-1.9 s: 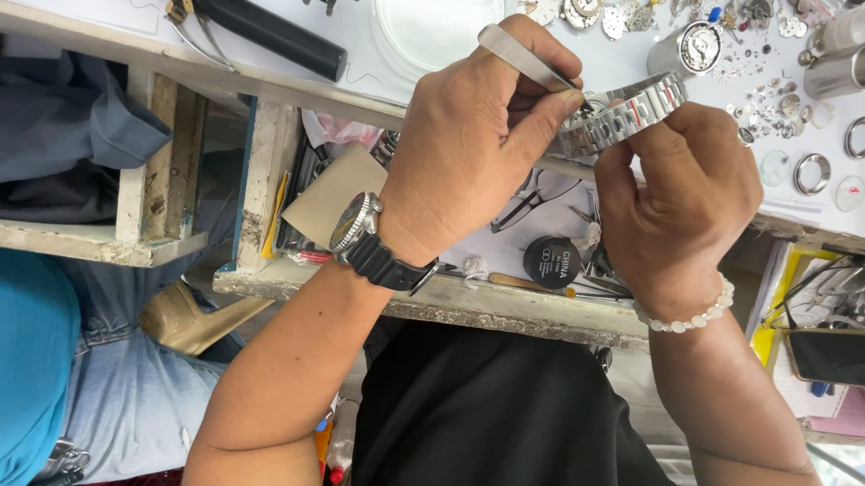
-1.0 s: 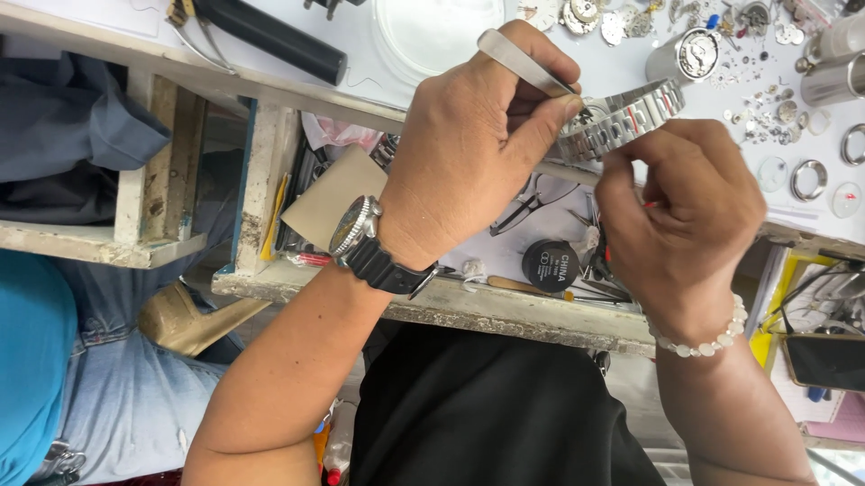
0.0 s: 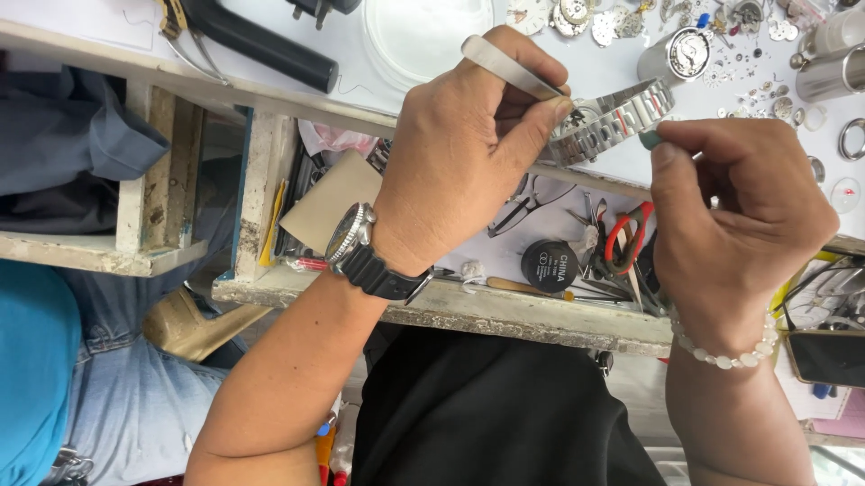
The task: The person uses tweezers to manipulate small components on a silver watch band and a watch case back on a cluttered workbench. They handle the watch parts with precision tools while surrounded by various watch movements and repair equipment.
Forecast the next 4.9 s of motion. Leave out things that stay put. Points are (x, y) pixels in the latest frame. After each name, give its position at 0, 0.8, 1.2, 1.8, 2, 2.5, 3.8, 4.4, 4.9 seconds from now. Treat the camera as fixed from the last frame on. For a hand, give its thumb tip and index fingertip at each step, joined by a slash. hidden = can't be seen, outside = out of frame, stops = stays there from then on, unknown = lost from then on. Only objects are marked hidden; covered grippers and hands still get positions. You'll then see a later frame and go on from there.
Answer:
dark-tipped steel tweezers: (515, 72) (523, 76) (518, 73) (531, 70) (536, 65) (546, 64) (532, 71) (521, 64) (516, 62)
small green putty lump: (649, 138) hidden hidden (671, 150) (700, 153) hidden hidden hidden hidden
left hand: (562, 105)/(551, 87) (575, 103)/(564, 86) (574, 97)/(566, 70) (586, 96)/(570, 71) (590, 103)/(580, 78) (602, 107)/(586, 82) (581, 106)/(574, 91) (570, 106)/(564, 91) (568, 105)/(560, 94)
right hand: (667, 137)/(656, 141) (626, 146)/(619, 154) (645, 133)/(644, 136) (695, 151)/(687, 150) (721, 153)/(726, 147) (694, 156)/(712, 137) (626, 138)/(624, 145) (634, 142)/(626, 146) (642, 136)/(636, 139)

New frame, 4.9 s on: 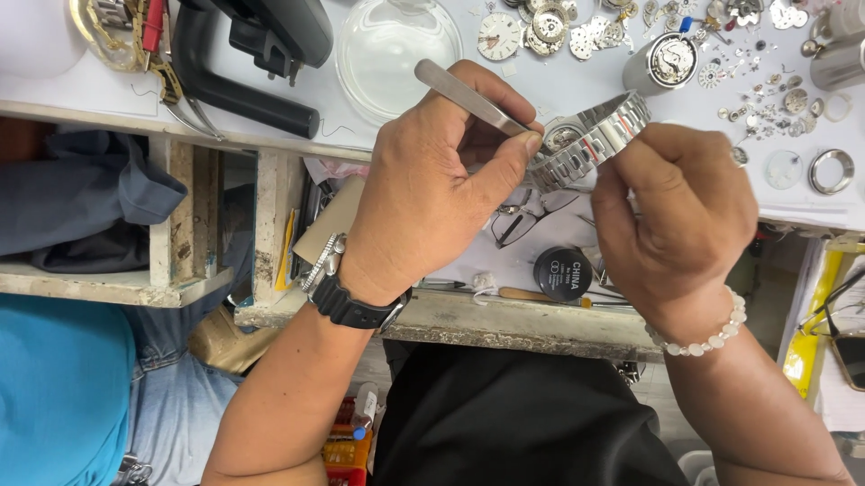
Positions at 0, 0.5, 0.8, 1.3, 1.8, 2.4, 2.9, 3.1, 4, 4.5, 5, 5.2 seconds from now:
dark-tipped steel tweezers: (476, 101) (476, 102) (476, 103) (475, 103) (478, 105) (480, 108) (476, 106) (479, 108) (484, 102) stops
left hand: (531, 138)/(522, 127) (530, 139)/(520, 128) (530, 139)/(520, 128) (529, 138)/(520, 127) (535, 139)/(523, 130) (533, 141)/(522, 130) (532, 141)/(521, 131) (535, 140)/(524, 129) (537, 124)/(525, 107) (546, 124)/(536, 109) (540, 127)/(530, 113) (539, 127)/(529, 114)
right hand: (629, 151)/(619, 156) (617, 154)/(601, 139) (610, 154)/(596, 139) (603, 150)/(591, 136) (617, 157)/(613, 175) (629, 148)/(607, 178) (635, 141)/(610, 157) (648, 147)/(632, 154) (635, 142)/(623, 159) (633, 145)/(616, 160) (618, 152)/(608, 164) (613, 163)/(604, 179)

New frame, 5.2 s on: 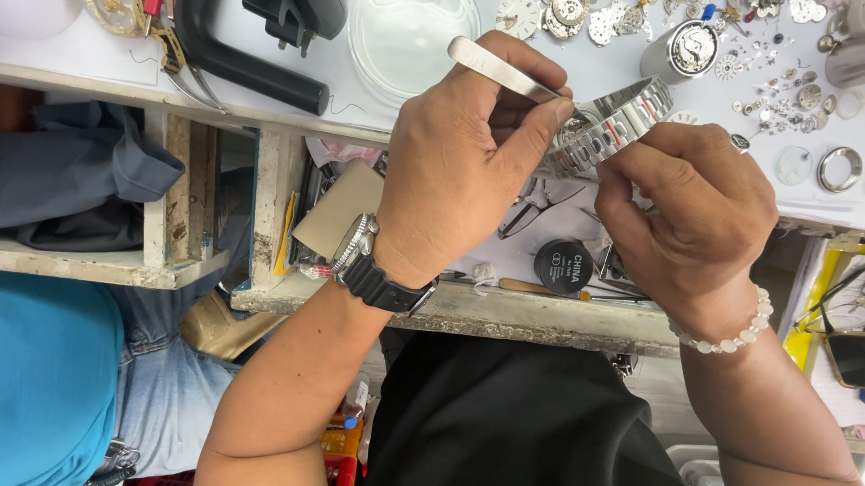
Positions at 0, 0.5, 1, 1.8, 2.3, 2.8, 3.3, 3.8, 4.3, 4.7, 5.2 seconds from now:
dark-tipped steel tweezers: (511, 76) (518, 81) (531, 86) (681, 361) (724, 317) outside outside outside outside (643, 287) hidden
silver metal-band watch: (607, 126) (607, 127) (585, 127) stops
small green putty lump: hidden hidden (755, 203) outside outside outside stops
ring-shaped steel watch case back: (839, 169) (839, 169) (839, 169) (839, 169) (839, 169) (839, 169) (839, 169) outside (637, 286) (527, 294) (439, 296)
left hand: (563, 105)/(553, 91) (571, 109)/(560, 95) (583, 106)/(569, 78) (688, 371)/(680, 338) (738, 340)/(733, 291) outside/(840, 318) (848, 184)/outside outside (670, 304)/(699, 287) (553, 322)/(556, 295) (458, 324)/(444, 288)
right hand: (628, 149)/(619, 164) (626, 146)/(622, 164) (785, 210)/(794, 202) outside outside (841, 356)/(815, 318) outside outside (840, 320)/outside (634, 296)/(639, 272) (518, 278)/(516, 283)

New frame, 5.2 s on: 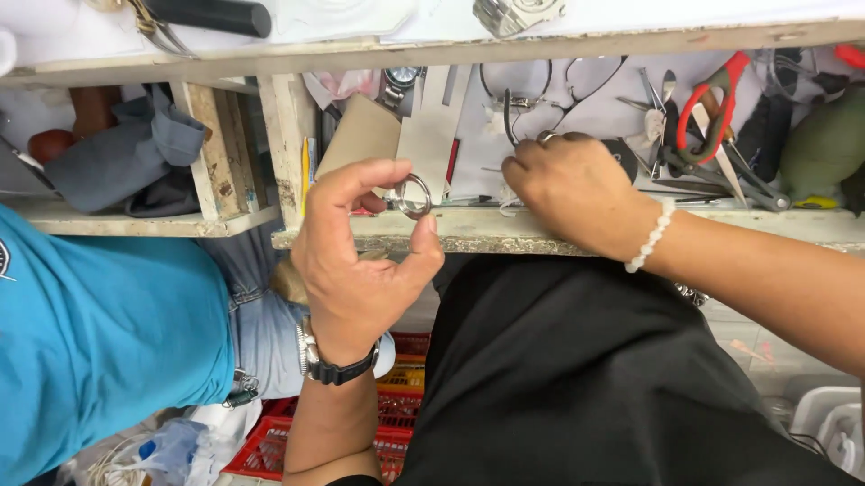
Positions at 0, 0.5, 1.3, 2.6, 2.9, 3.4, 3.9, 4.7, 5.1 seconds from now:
ring-shaped steel watch case back: (414, 196) (428, 201) (516, 184) (581, 20) outside outside outside stops
long steel tweezers: hidden hidden hidden hidden outside outside (804, 113) (804, 100) (783, 95)
left hand: (424, 216)/(388, 175) (419, 221)/(390, 183) (536, 194)/(510, 168) (620, 31)/outside (607, 25)/outside (622, 4)/outside outside stops
right hand: (537, 182)/(533, 187) (406, 36)/(374, 3) unknown

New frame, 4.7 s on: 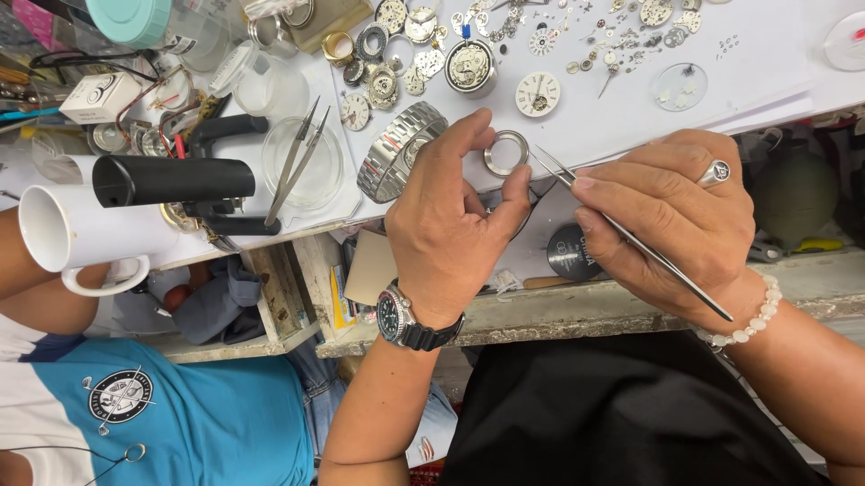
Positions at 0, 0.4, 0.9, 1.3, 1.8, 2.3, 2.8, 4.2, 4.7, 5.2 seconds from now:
long steel tweezers: (630, 234) (614, 231) (584, 237) (592, 280) (770, 308) (769, 328) (640, 278) (670, 289) hidden hidden
round black lid marked CHINA: (572, 252) (572, 252) (572, 252) (572, 252) (581, 255) (581, 238) (524, 265) (614, 278) (619, 261) (618, 264)
round black container with blue sponge: hidden hidden hidden hidden hidden hidden (575, 254) (622, 268) (618, 284) (610, 282)
left hand: (514, 163)/(482, 121) (515, 165)/(483, 122) (512, 163)/(477, 118) (508, 174)/(462, 129) (570, 285)/(571, 245) (571, 272)/(573, 230) (534, 294)/(532, 233) (586, 343)/(593, 240) (619, 328)/(619, 237) (609, 322)/(606, 244)
right hand: (581, 206)/(578, 188) (570, 197)/(567, 183) (549, 191)/(543, 187) (550, 232)/(541, 220) (727, 281)/(731, 266) (726, 290)/(724, 285) (607, 268)/(601, 255) (611, 299)/(656, 222) unknown

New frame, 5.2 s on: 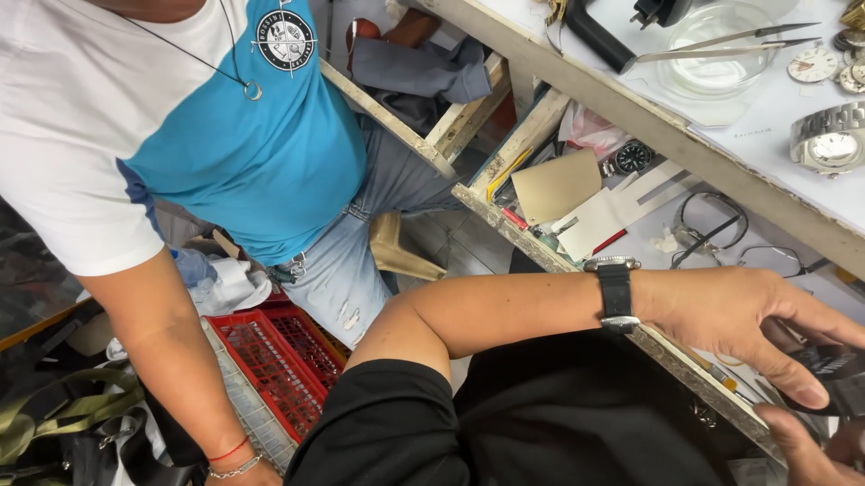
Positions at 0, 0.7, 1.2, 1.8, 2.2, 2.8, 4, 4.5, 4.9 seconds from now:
long steel tweezers: hidden (829, 433) (823, 416) (824, 415) outside outside (825, 358) outside outside
round black lid marked CHINA: (831, 375) (836, 372) (858, 364) (856, 364) (803, 331) (761, 329) (742, 272) (752, 303) (758, 332)
round black container with blue sponge: (850, 379) (848, 380) (791, 370) (769, 351) (723, 324) (707, 332) (699, 327) stops
left hand: (804, 402)/outside (805, 387)/(847, 348) (821, 391)/(849, 334) (816, 374)/(839, 323) (762, 355)/(812, 299) (698, 324)/(760, 312) (720, 311)/(737, 243) (723, 338)/(772, 277) (700, 339)/(786, 316)

